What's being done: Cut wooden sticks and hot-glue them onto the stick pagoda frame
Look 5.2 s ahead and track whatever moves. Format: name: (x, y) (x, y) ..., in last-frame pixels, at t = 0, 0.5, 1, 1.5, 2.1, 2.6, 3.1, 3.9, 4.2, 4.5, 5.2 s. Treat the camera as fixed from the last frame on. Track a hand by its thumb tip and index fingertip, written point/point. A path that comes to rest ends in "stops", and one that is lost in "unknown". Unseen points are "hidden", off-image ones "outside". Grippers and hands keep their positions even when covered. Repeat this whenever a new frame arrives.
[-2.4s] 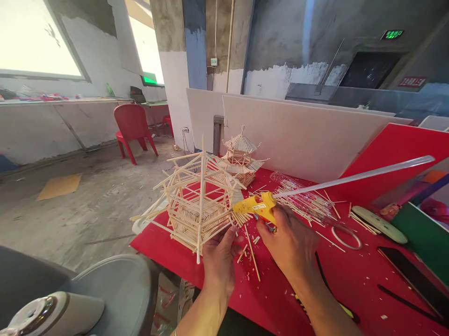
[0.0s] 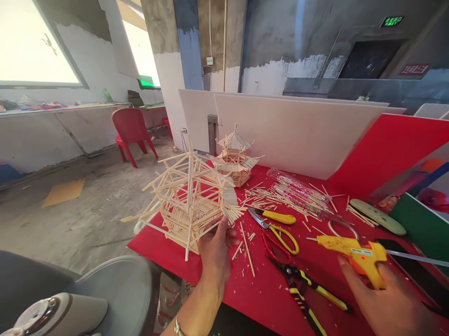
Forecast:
left hand: (229, 217)/(224, 217) (231, 216)/(226, 219) (229, 215)/(225, 219) (230, 215)/(224, 216) (230, 215)/(225, 216) (229, 216)/(226, 217) (228, 213)/(226, 220) (245, 233)/(245, 253) (249, 242)/(242, 249) (246, 244)/(244, 264) (261, 262)/(257, 271)

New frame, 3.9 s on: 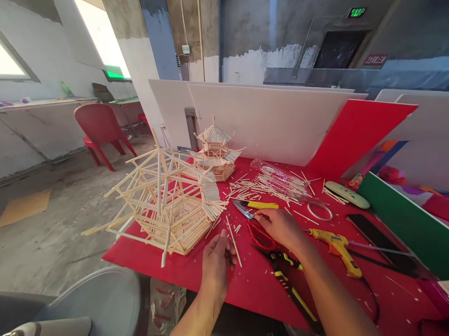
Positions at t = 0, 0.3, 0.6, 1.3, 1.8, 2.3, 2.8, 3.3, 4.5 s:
wooden stick: (234, 241) (234, 241) (234, 241) (239, 245) (233, 257) (229, 261) (220, 250) (220, 242) (221, 240)
left hand: (227, 229)/(228, 249) (232, 237)/(227, 245) (229, 240)/(228, 259) (244, 255)/(241, 264) (239, 270)/(234, 275) (235, 259)/(240, 262) (225, 248)/(227, 256) (212, 229)/(216, 241) (214, 224)/(213, 229)
right hand: (259, 216)/(256, 216) (241, 222)/(237, 225) (235, 220)/(234, 224) (233, 227)/(233, 230) (239, 214)/(244, 216) (266, 241)/(264, 242) (233, 273)/(231, 282) (229, 259)/(228, 266) (229, 255)/(229, 264)

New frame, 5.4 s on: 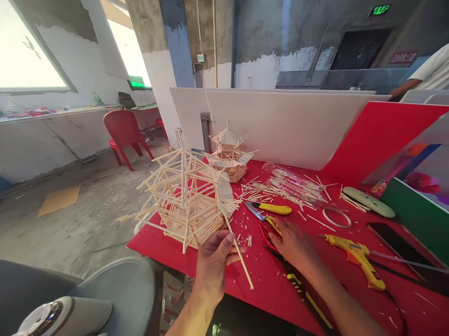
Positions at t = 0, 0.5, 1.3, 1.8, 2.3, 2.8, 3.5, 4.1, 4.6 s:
red and yellow handled scissors: (266, 222) (274, 221) (286, 264) (289, 261) (294, 263) (293, 255) (291, 256) (289, 256) (286, 263)
wooden stick: (238, 250) (242, 258) (258, 259) (267, 237) (276, 237) (278, 234) (273, 234) (269, 230) (263, 233)
left hand: (235, 234)/(232, 236) (245, 238)/(242, 241) (263, 251)/(262, 253) (266, 249)/(266, 255) (274, 248)/(272, 264) (275, 242)/(275, 264) (270, 243)/(271, 259) (265, 241)/(263, 262) (259, 241)/(256, 259)
right hand: (272, 233)/(272, 224) (280, 235)/(277, 213) (280, 286)/(269, 246) (287, 274)/(271, 243) (290, 277)/(273, 247) (288, 273)/(273, 246) (286, 275)/(269, 247) (286, 270)/(270, 246) (278, 278)/(263, 254)

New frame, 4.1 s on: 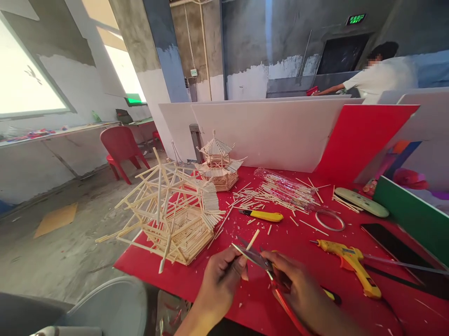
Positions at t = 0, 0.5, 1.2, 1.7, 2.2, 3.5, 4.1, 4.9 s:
red and yellow handled scissors: (271, 271) (266, 279) (284, 246) (266, 248) stops
black and yellow cutting pliers: (330, 296) (330, 296) (330, 296) (330, 296) (330, 296) (268, 287) (260, 292) (263, 278)
wooden stick: (251, 243) (246, 246) (231, 240) (239, 253) (235, 247) (230, 251) (236, 253) hidden
left hand: (246, 255)/(245, 278) (241, 255)/(240, 275) (231, 248)/(232, 251) (242, 255)/(240, 271) (237, 255)/(237, 269) (225, 261)/(229, 267) (230, 261)/(230, 277) unknown
right hand: (274, 284)/(257, 258) (265, 294)/(250, 268) (276, 249)/(274, 234) (253, 249)/(238, 242) (269, 256)/(263, 237) outside/(266, 316) outside outside/(262, 312)

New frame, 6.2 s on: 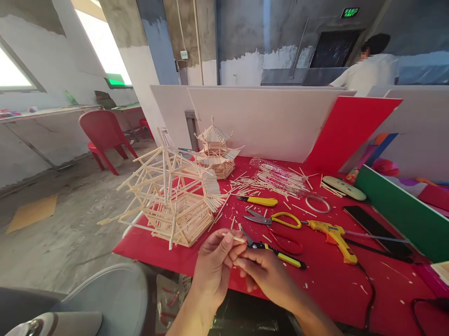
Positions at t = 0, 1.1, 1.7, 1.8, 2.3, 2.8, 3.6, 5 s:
red and yellow handled scissors: (274, 225) (270, 223) (253, 248) (252, 248) (251, 252) (255, 252) (255, 252) (268, 229)
wooden stick: (235, 239) (228, 234) (227, 234) (226, 233) (226, 234) (225, 236) (227, 237) (214, 215)
left hand: (232, 233)/(229, 233) (221, 229)/(223, 232) (224, 235)/(224, 234) (222, 236)/(223, 235) (222, 238)/(222, 237) (220, 238)/(221, 233) (227, 240)/(225, 243) (212, 212)/(209, 214)
right hand: (240, 260)/(239, 270) (282, 234)/(270, 212) (251, 271)/(250, 242) (248, 268)/(248, 241) (248, 268)/(245, 239) stops

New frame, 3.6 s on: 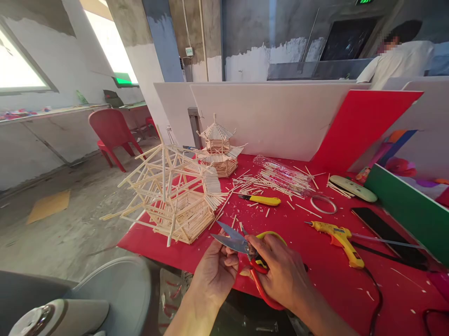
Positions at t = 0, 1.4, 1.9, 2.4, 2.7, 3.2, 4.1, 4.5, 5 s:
yellow hot glue gun: (337, 234) (337, 234) (337, 234) (306, 216) (264, 193) (230, 186) (211, 186) (211, 186) (213, 191)
red and yellow handled scissors: (253, 252) (268, 229) (268, 229) (268, 229) (268, 229) (268, 229) (268, 229) (268, 229) hidden
wooden stick: (226, 235) (213, 213) (215, 211) (215, 211) (215, 211) (214, 211) (206, 209) stops
left hand: (227, 238)/(224, 241) (211, 211)/(209, 212) (212, 205)/(209, 212) (212, 205)/(208, 212) (212, 205)/(209, 212) (211, 205)/(211, 213) (208, 211)/(210, 217) stops

